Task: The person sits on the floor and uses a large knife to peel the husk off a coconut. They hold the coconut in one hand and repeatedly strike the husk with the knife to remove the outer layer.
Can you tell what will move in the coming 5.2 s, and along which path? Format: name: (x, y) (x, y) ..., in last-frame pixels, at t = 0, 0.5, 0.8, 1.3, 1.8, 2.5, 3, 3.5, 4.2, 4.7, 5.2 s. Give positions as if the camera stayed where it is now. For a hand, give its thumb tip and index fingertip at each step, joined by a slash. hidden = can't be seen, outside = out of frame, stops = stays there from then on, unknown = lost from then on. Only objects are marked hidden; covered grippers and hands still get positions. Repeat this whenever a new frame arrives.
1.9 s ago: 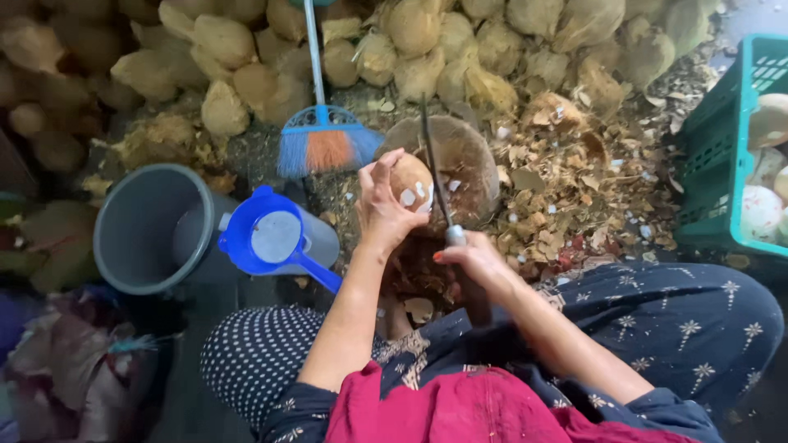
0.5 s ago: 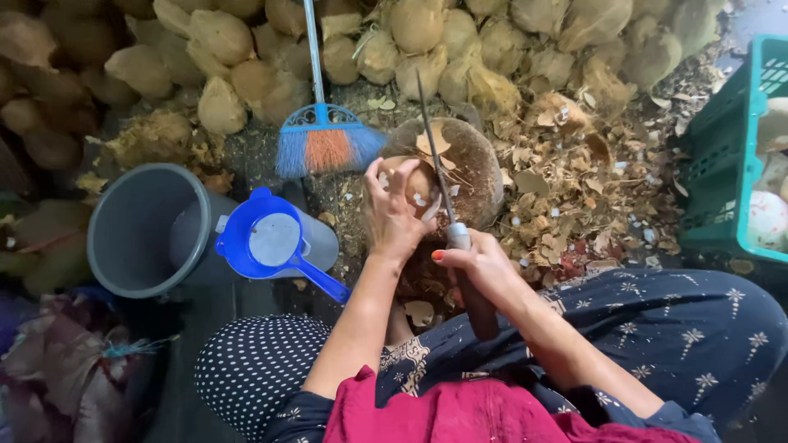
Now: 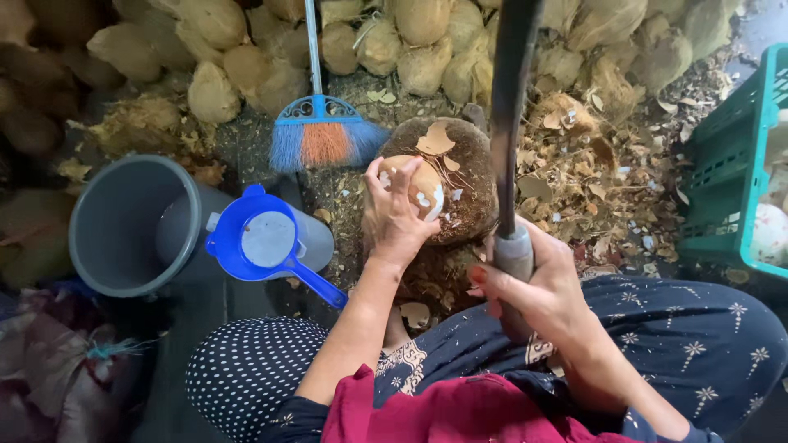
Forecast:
brown partly shelled coconut: (411, 188) (407, 190) (403, 195) (403, 193) (397, 191) (394, 181) (390, 181) (395, 189) (386, 196) (401, 192) (401, 189)
large curved knife: (506, 172) (453, 214) (457, 218) (443, 216) (477, 173) (465, 202) (468, 178) (489, 159) (435, 228) (469, 192) (491, 169)
left hand: (434, 220)/(417, 160) (433, 223)/(412, 165) (434, 229)/(397, 166) (431, 228)/(397, 165) (427, 223)/(384, 153) (417, 204)/(390, 138) (414, 202)/(386, 142) (431, 212)/(378, 154) (423, 213)/(363, 160) (435, 223)/(384, 155) (432, 224)/(387, 160)
right hand: (468, 277)/(481, 267) (443, 263)/(451, 266) (447, 279)/(456, 269) (436, 284)/(442, 275) (448, 252)/(463, 245) (450, 255)/(465, 246) (450, 244)/(459, 235) (449, 252)/(467, 246) (433, 283)/(438, 277) (453, 262)/(468, 247) (452, 261)/(472, 251)

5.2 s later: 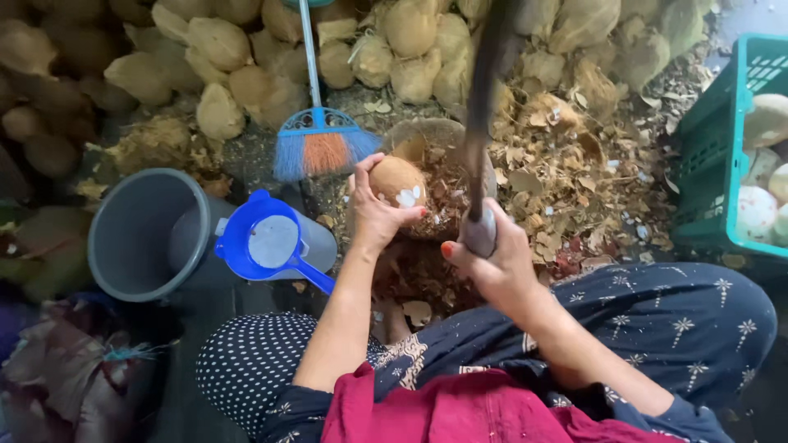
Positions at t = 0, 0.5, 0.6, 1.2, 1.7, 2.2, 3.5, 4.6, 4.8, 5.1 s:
brown partly shelled coconut: (395, 186) (399, 187) (397, 188) (385, 183) (370, 192) (358, 186) (370, 179) (375, 183) stops
large curved knife: (475, 160) (489, 171) (441, 219) (511, 143) (441, 195) (454, 189) (422, 196) (469, 141) (418, 214) (480, 143)
left hand: (426, 217)/(381, 159) (429, 214)/(382, 159) (427, 211)/(383, 160) (417, 209)/(367, 153) (403, 201)/(345, 164) (394, 201)/(332, 155) (399, 202)/(351, 146) (396, 216)/(359, 150) stops
right hand: (442, 246)/(461, 237) (443, 248)/(461, 246) (436, 273)/(444, 264) (484, 249)/(486, 231) (465, 250)/(475, 233) (445, 242)/(458, 232) (415, 259)/(423, 249) (434, 218)/(450, 215) (417, 270)/(422, 262) (438, 215)/(452, 209)

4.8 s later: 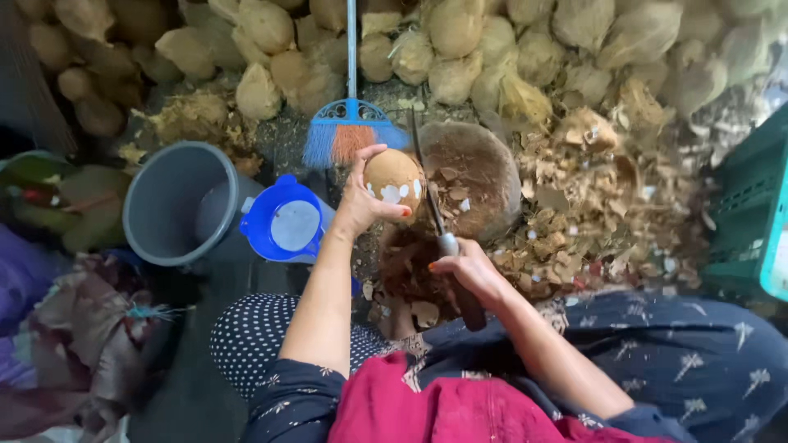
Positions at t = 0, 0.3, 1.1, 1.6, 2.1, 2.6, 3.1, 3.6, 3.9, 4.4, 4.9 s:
large curved knife: (436, 215) (506, 151) (450, 202) (444, 198) (448, 196) (448, 175) (453, 178) (460, 173) (444, 214) (441, 211) (459, 223)
left hand: (411, 215)/(383, 147) (413, 217)/(384, 148) (418, 209)/(376, 151) (418, 211)/(369, 155) (411, 218)/(362, 162) (415, 225)/(373, 160) (423, 221)/(381, 158) (429, 207)/(374, 161) stops
right hand: (428, 270)/(434, 263) (456, 219)/(470, 215) (442, 257)/(452, 253) (434, 262)/(444, 254) (435, 254)/(445, 253) (435, 246)/(447, 226) (433, 250)/(450, 236) (437, 244)/(458, 240) (429, 267)/(441, 258) (430, 262)/(438, 255) (453, 274)/(459, 268)

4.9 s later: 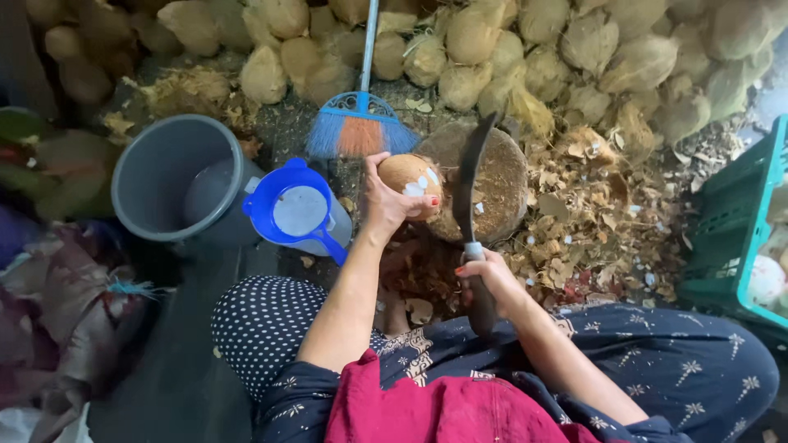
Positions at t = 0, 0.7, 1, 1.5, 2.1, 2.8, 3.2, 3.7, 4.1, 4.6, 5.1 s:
brown partly shelled coconut: (408, 185) (415, 178) (414, 178) (414, 178) (414, 180) (413, 180) (433, 182) stops
large curved knife: (465, 221) (465, 205) (490, 163) (463, 200) (461, 204) (449, 203) (476, 204) (480, 218) (525, 164) (465, 205) (462, 213)
left hand: (438, 200)/(387, 151) (444, 199)/(401, 145) (440, 203)/(405, 147) (439, 205)/(405, 147) (439, 206)/(405, 146) (437, 210)/(413, 150) (449, 213)/(445, 157) (447, 209)/(445, 159) (436, 214)/(425, 154) (452, 220)/(428, 159) (448, 214)/(431, 155)
right hand: (456, 271)/(461, 266) (457, 257)/(461, 245) (456, 231)/(476, 225) (451, 250)/(460, 242) (451, 250)/(459, 249) (448, 258)/(449, 244) (460, 258)/(466, 247) (464, 255)/(469, 238) (471, 231)/(490, 221) (448, 258)/(460, 250) (452, 258)/(458, 259)

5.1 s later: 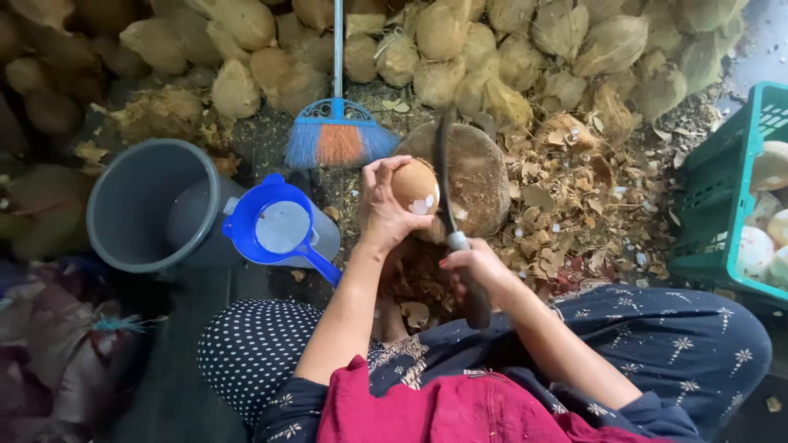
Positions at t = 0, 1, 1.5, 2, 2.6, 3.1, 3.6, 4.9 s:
large curved knife: (447, 215) (480, 176) (480, 177) (480, 180) (459, 218) (448, 212) (430, 213) (445, 222)
left hand: (433, 218)/(409, 160) (419, 234)/(411, 162) (416, 236)/(400, 167) (418, 232)/(402, 167) (426, 229)/(380, 162) (422, 232)/(385, 163) (425, 219)/(378, 166) (407, 239)/(394, 165)
right hand: (440, 263)/(447, 263) (454, 239)/(467, 233) (447, 242)/(461, 236) (443, 234)/(459, 234) (449, 268)/(456, 260) (435, 263)/(444, 250) (431, 265)/(444, 245) (429, 273)/(439, 268)

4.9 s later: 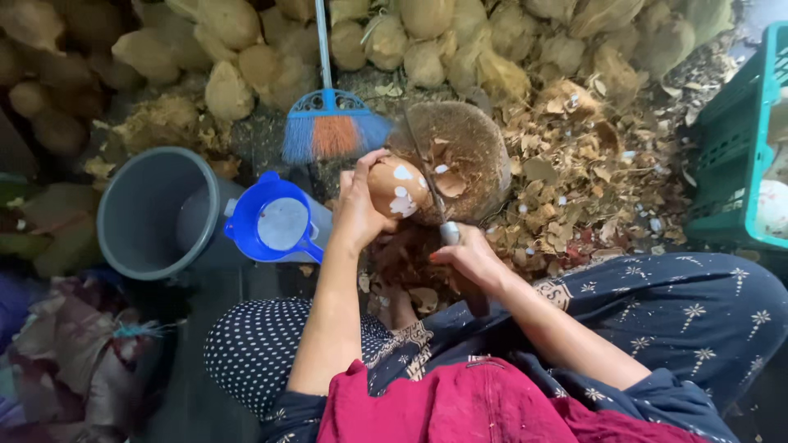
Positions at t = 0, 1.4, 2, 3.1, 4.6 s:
large curved knife: (440, 207) (439, 194) (445, 191) (450, 169) (433, 201)
left hand: (402, 228)/(382, 154) (415, 214)/(392, 144) (421, 197)/(398, 142) (411, 196)/(396, 144) (421, 207)/(388, 145)
right hand: (427, 260)/(437, 253) (433, 250)/(444, 241) (434, 240)/(443, 231) (437, 240)/(448, 231) (426, 254)/(431, 251)

